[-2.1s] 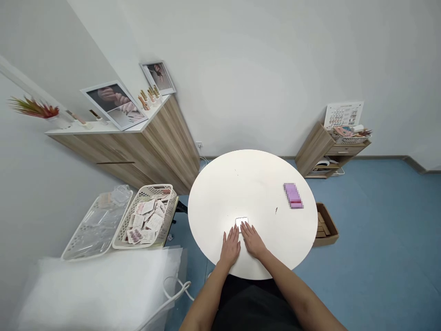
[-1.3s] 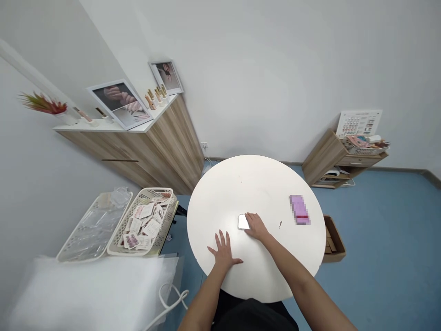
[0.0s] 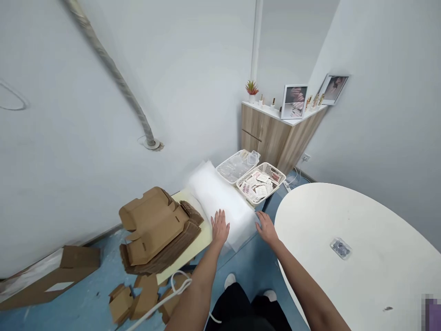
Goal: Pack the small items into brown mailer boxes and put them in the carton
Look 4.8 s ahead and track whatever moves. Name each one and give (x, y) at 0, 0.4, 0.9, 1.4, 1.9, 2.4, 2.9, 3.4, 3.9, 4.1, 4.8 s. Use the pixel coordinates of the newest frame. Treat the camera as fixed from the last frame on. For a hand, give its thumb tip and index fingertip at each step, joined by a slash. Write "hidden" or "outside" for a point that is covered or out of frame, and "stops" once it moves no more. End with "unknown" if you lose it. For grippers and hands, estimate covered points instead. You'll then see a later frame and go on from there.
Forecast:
small clear plastic case: (340, 248) (340, 248) (340, 248) (340, 248) (340, 248) (340, 248) (339, 243) (305, 247) (300, 254) (301, 255) (303, 252)
white foam wrapping sheet: (220, 202) (215, 201) (212, 198) (224, 205) (306, 246) (311, 241) (310, 239) (300, 241) (304, 243) stops
left hand: (227, 223)/(226, 212) (216, 218)/(220, 215) (219, 214)/(222, 214) (260, 239)/(264, 240) (297, 262)/(299, 263) (293, 258)/(299, 255) (293, 256)/(301, 254) (284, 258)/(291, 256) (291, 259)/(291, 262) (289, 251)/(290, 253) (290, 257)/(304, 255)
right hand: (258, 222)/(255, 211) (240, 220)/(238, 212) (234, 213)/(239, 206) (282, 231)/(280, 224) (320, 278)/(324, 268) (340, 261)/(344, 250) (340, 250)/(342, 239) (310, 257)/(306, 240) (299, 265)/(302, 251) (301, 268)/(306, 257) (310, 258)/(309, 251)

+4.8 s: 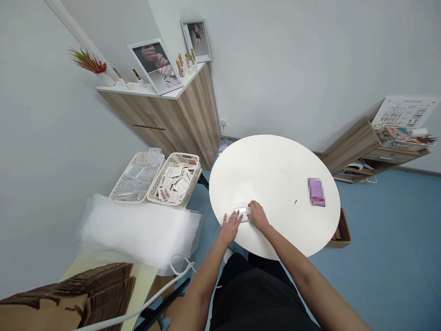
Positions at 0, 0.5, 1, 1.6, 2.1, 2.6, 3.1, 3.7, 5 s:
white foam wrapping sheet: (240, 204) (240, 204) (237, 195) (243, 202) (250, 203) (251, 201) (248, 201) (242, 204) (253, 193)
left hand: (235, 226)/(244, 215) (236, 215)/(239, 208) (231, 200)/(233, 194) (243, 212)/(243, 200) (248, 206)/(248, 198) (250, 217)/(253, 204) (251, 219)/(254, 206) (236, 210)/(237, 208) (250, 198)/(252, 191)
right hand: (249, 214)/(246, 210) (247, 210)/(243, 210) (241, 198)/(241, 196) (246, 212)/(244, 201) (255, 205)/(253, 203) (259, 201)/(264, 195) (259, 203)/(256, 201) (254, 210)/(251, 206) (256, 198)/(252, 192)

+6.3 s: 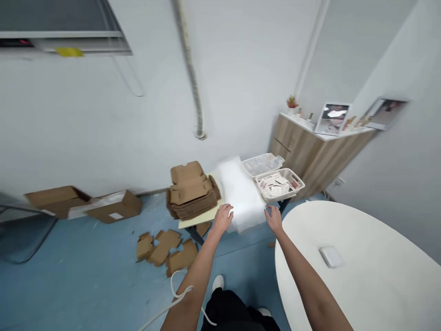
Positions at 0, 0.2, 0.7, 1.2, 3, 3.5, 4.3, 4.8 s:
brown cardboard mailer box: (189, 182) (189, 182) (186, 186) (181, 183) (355, 316) (352, 309) (352, 307) (347, 301)
left hand: (231, 213)/(235, 209) (204, 210)/(206, 205) (177, 204)/(181, 208) (169, 186)/(175, 187) (314, 294)/(319, 306) (321, 304)/(326, 311) (323, 314)/(332, 328) (332, 323)/(355, 319)
right hand: (266, 210)/(266, 208) (236, 204)/(236, 201) (196, 200)/(192, 194) (195, 181)/(190, 183) outside outside outside outside/(366, 326)

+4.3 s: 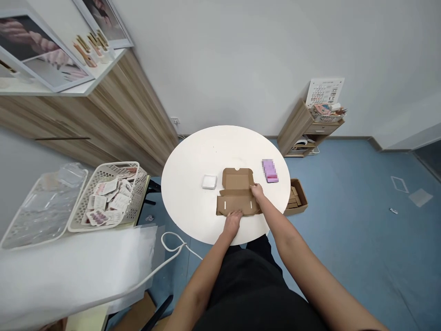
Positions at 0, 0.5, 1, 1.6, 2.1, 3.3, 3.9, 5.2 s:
left hand: (238, 217)/(244, 214) (242, 214)/(243, 198) (242, 216)/(239, 196) (242, 216)/(239, 197) (241, 216)/(238, 198) (242, 218)/(238, 197) (242, 217)/(237, 196) (236, 211)/(233, 197)
right hand: (251, 186)/(253, 184) (249, 191)/(247, 192) (251, 198)/(250, 200) (257, 206)/(260, 205) (254, 207)/(254, 209) (250, 205)/(252, 209) (249, 206)/(254, 205) (246, 218)/(242, 197)

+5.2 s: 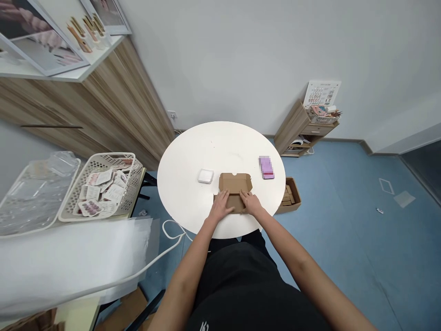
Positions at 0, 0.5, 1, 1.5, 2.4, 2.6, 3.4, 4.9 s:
brown cardboard mailer box: (234, 194) (235, 193) (235, 193) (235, 193) (236, 193) (236, 193) (238, 190) (236, 176)
left hand: (232, 206)/(229, 192) (222, 208)/(222, 210) (225, 205)/(225, 208) (222, 200)/(222, 200) (227, 203)/(228, 202) (226, 203)/(226, 203) (223, 198)/(223, 198) (205, 178)/(201, 180)
right hand: (241, 213)/(238, 193) (241, 213)/(238, 192) (242, 213)/(239, 192) (241, 214)/(239, 192) (242, 214)/(239, 192) (242, 214)/(239, 192) (241, 212)/(241, 190) (232, 185)/(240, 174)

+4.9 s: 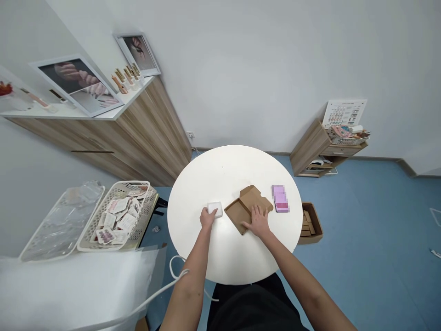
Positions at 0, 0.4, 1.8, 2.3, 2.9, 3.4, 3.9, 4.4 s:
white foam wrapping sheet: (215, 210) (244, 211) (251, 227) (251, 227) (251, 227) (251, 227) hidden hidden
brown cardboard mailer box: (247, 209) (252, 208) (245, 204) (246, 211) (248, 218) (248, 219) stops
left hand: (215, 208)/(210, 210) (239, 214)/(234, 205) unknown
right hand: (242, 220)/(251, 206) (269, 217)/(271, 210) (259, 195)/(258, 196) (258, 201)/(256, 197) (263, 213)/(259, 208) (267, 221)/(260, 212) (269, 236)/(259, 220) (265, 235)/(260, 218)

